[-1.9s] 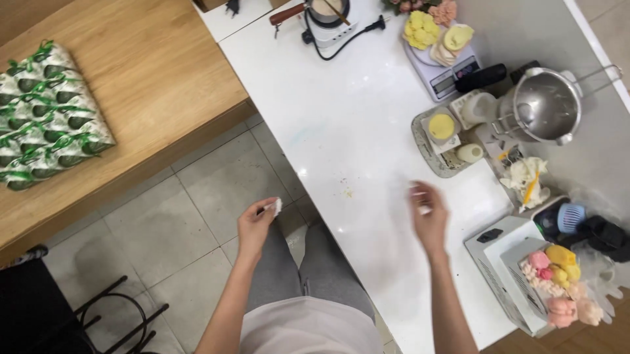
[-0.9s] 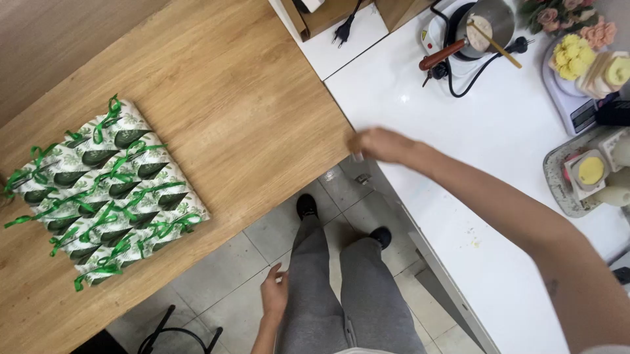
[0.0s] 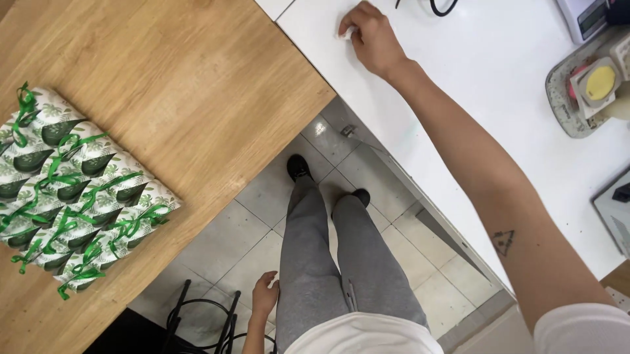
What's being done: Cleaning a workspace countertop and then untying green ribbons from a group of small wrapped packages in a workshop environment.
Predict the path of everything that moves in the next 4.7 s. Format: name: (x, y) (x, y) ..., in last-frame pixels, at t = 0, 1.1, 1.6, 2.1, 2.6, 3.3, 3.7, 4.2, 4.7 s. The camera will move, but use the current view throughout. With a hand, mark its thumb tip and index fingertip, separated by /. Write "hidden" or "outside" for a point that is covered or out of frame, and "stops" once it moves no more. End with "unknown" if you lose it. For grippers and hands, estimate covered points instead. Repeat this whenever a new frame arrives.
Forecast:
small crumpled white tissue: (346, 32) (445, 49) (445, 123) hidden hidden hidden (444, 143) (445, 140) (474, 181)
left hand: (276, 280)/(274, 271) (267, 256)/(268, 250) (263, 283)/(264, 279) (272, 271)/(273, 265) (271, 265)/(274, 258) (267, 246)/(268, 239) (301, 252)/(302, 242) (279, 266)/(278, 260) (276, 262)/(276, 256)
right hand: (361, 38)/(348, 41) (449, 61)/(437, 58) (448, 122)/(438, 127) (451, 215)/(443, 222) (440, 211)/(436, 217) (445, 218)/(439, 224) (452, 147)/(442, 148) (453, 147)/(444, 144) (476, 183)/(469, 183)

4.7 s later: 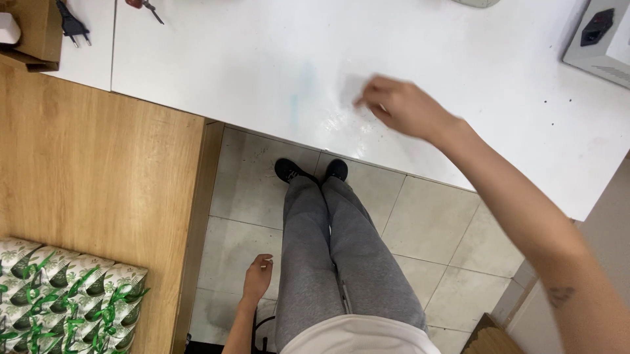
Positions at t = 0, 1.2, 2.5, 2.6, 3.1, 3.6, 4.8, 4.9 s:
small crumpled white tissue: (361, 106) hidden (418, 97) (401, 80) (434, 124) (360, 204) (331, 66) (347, 15)
left hand: (268, 261)/(270, 255) (279, 253)/(280, 246) (284, 261)/(285, 254) (283, 259)/(283, 252) (280, 270)/(280, 264) (269, 270)/(269, 262) (312, 97)/(304, 65) (295, 88)/(290, 64)
right hand: (365, 107)/(359, 111) (412, 148)/(406, 150) (424, 102)/(414, 102) (411, 82)/(401, 83) (435, 132)/(427, 127) (366, 208)/(352, 197) (345, 67)/(343, 52) (353, 21)/(352, 6)

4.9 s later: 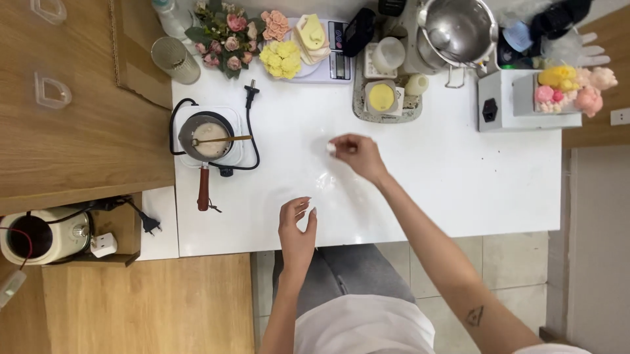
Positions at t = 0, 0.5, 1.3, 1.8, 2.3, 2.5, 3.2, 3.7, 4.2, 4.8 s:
small crumpled white tissue: (332, 148) hidden hidden hidden hidden hidden (319, 75) (325, 129) (378, 188) (435, 253)
left hand: (315, 210)/(309, 197) (301, 223)/(297, 211) (302, 226)/(300, 213) (302, 226)/(300, 214) (300, 228)/(298, 216) (299, 228)/(298, 217) (298, 233)/(297, 222) (298, 239)/(297, 227) (300, 239)/(302, 223) (309, 244)/(309, 227)
right hand: (337, 151)/(333, 142) (351, 82)/(346, 75) (362, 139)/(361, 140) (349, 75)/(341, 69) (341, 83)/(334, 84) (332, 65)/(327, 63) (325, 78)/(316, 76) (326, 136)/(322, 135) (356, 193)/(352, 193) (429, 244)/(429, 245)

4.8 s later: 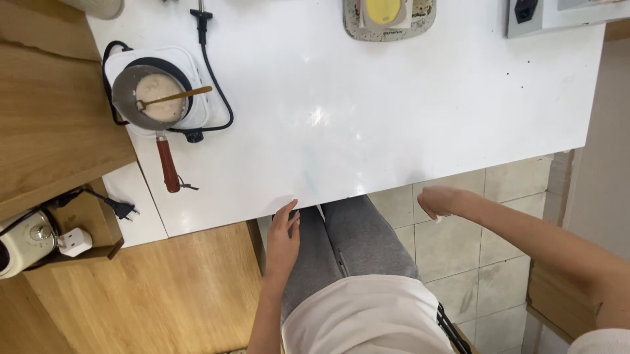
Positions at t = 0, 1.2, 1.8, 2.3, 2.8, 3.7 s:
small crumpled white tissue: (437, 217) (438, 19) (413, 42) (432, 26) hidden hidden
left hand: (297, 220)/(296, 201) (325, 222)/(325, 208) (343, 215)/(338, 194) (346, 216)/(342, 195) (347, 216)/(341, 197) (350, 204)/(349, 179)
right hand: (431, 208)/(431, 208) (451, 20)/(449, 12) (417, 43)/(418, 37) (437, 27)/(432, 21) outside outside

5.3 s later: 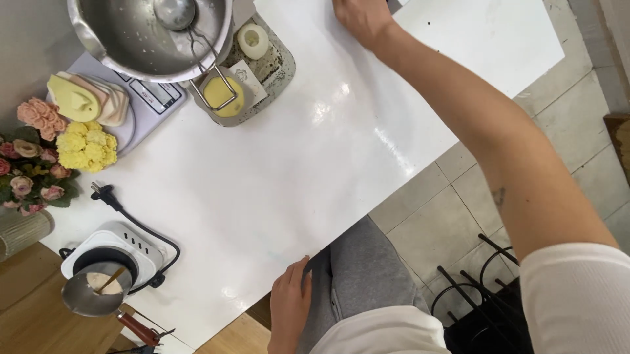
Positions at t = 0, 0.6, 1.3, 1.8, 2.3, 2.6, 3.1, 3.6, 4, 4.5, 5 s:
small crumpled white tissue: hidden (384, 126) (370, 114) (361, 107) (537, 48) (503, 102) (440, 202) (368, 315) outside outside outside
left hand: (307, 274)/(305, 258) (302, 290)/(302, 267) (286, 323)/(272, 303) (359, 285)/(346, 271) (368, 276)/(352, 269) (384, 235)/(373, 224) (346, 251)/(377, 216) (332, 284)/(364, 250) (340, 333)/(369, 294) (353, 322)/(386, 301) outside
right hand: (366, 20)/(357, 7) (401, 107)/(396, 105) (292, 266)/(288, 265) (352, 106)/(349, 102) (493, 45)/(494, 37) (463, 127)/(462, 120) (499, 127)/(496, 121) (364, 250)/(353, 258) (361, 342)/outside (361, 269)/(363, 269) (336, 227)/(339, 228)

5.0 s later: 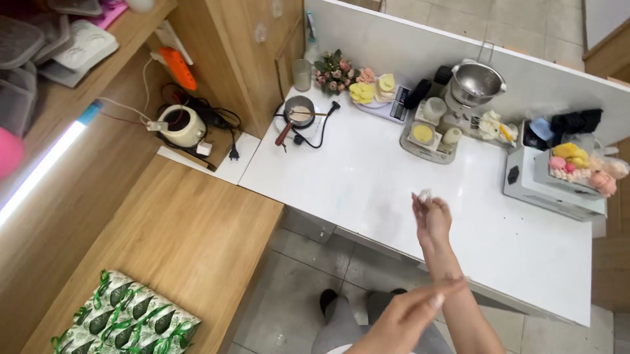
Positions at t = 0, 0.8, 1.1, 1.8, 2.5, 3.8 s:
small crumpled white tissue: (424, 197) (312, 204) (268, 226) (95, 251) stops
left hand: (427, 289)/(446, 272) (332, 268)/(351, 260) (302, 287)/(294, 258) outside outside outside
right hand: (426, 199)/(430, 198) (338, 197)/(336, 195) (287, 220)/(283, 210) (184, 261)/(185, 261) outside outside

